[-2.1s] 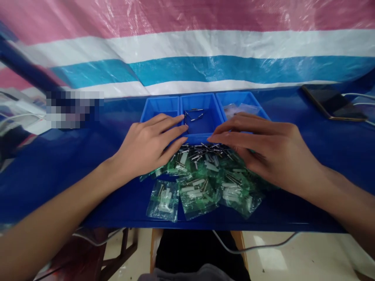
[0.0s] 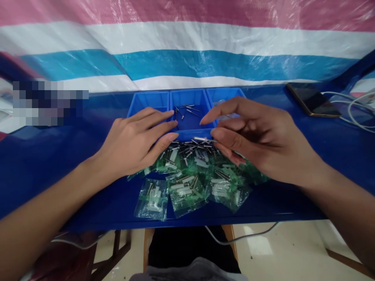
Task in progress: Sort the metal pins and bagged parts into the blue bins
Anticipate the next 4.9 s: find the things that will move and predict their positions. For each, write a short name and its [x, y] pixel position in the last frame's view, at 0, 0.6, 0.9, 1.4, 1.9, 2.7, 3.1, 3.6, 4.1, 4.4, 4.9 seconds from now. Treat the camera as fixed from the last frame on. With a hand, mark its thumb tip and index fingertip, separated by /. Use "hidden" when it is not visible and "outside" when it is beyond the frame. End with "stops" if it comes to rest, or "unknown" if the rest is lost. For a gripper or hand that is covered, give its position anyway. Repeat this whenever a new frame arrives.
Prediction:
metal pin: hidden hidden hidden [196, 142] [196, 121] hidden hidden hidden hidden hidden hidden
metal pin: hidden hidden hidden hidden hidden [200, 150] [203, 130] hidden hidden hidden hidden
right hand: [211, 134]/[202, 131] [214, 132]/[197, 131] [203, 150]/[191, 151] [207, 144]/[202, 150] [220, 128]/[199, 125] [209, 140]/[208, 152] [208, 127]/[210, 127] [194, 167]/[176, 166] [200, 149]/[182, 155] [212, 130]/[208, 130] [211, 133]/[197, 114]

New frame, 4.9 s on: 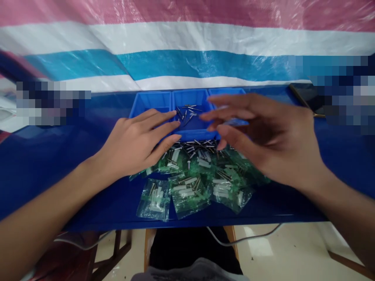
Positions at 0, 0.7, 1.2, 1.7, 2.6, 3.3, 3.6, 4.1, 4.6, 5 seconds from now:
left hand: [180, 138]/[182, 127] [180, 139]/[181, 130] [177, 136]/[182, 134] [173, 134]/[178, 133] [175, 136]/[178, 131] [173, 136]/[180, 131] [172, 135]/[180, 130] stops
right hand: [214, 132]/[200, 113] [210, 142]/[192, 141] [206, 140]/[215, 143] [210, 150]/[196, 153] [208, 141]/[223, 145] [187, 170]/[185, 171] [196, 162]/[195, 168] [223, 112]/[215, 108] [217, 131]/[210, 137] [220, 146]/[209, 146]

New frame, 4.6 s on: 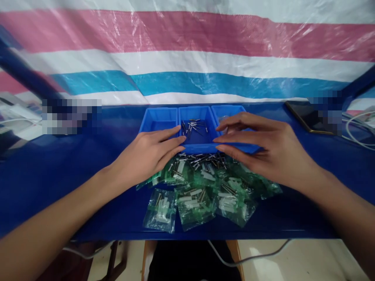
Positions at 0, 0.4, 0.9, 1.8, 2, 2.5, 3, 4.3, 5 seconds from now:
right hand: [222, 145]/[216, 151] [225, 158]/[214, 158] [222, 150]/[221, 161] unknown

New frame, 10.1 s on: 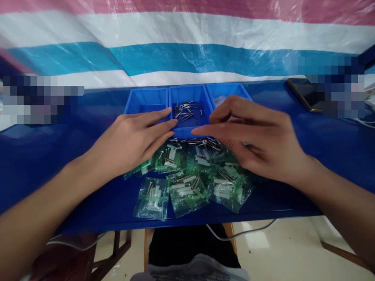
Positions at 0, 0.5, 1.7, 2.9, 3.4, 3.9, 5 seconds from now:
right hand: [217, 128]/[192, 138] [209, 144]/[194, 150] unknown

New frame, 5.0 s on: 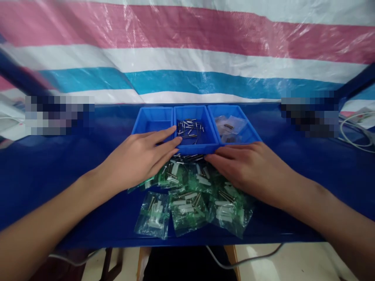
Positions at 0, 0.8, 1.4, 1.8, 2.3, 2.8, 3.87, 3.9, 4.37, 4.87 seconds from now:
right hand: [221, 160]/[210, 163] [204, 181]/[226, 184] [219, 161]/[203, 163] [218, 155]/[198, 152] [209, 163]/[244, 187] [251, 112]/[228, 136] [228, 138]/[221, 145] [228, 137]/[223, 143] [225, 133]/[223, 146] [214, 163]/[202, 168]

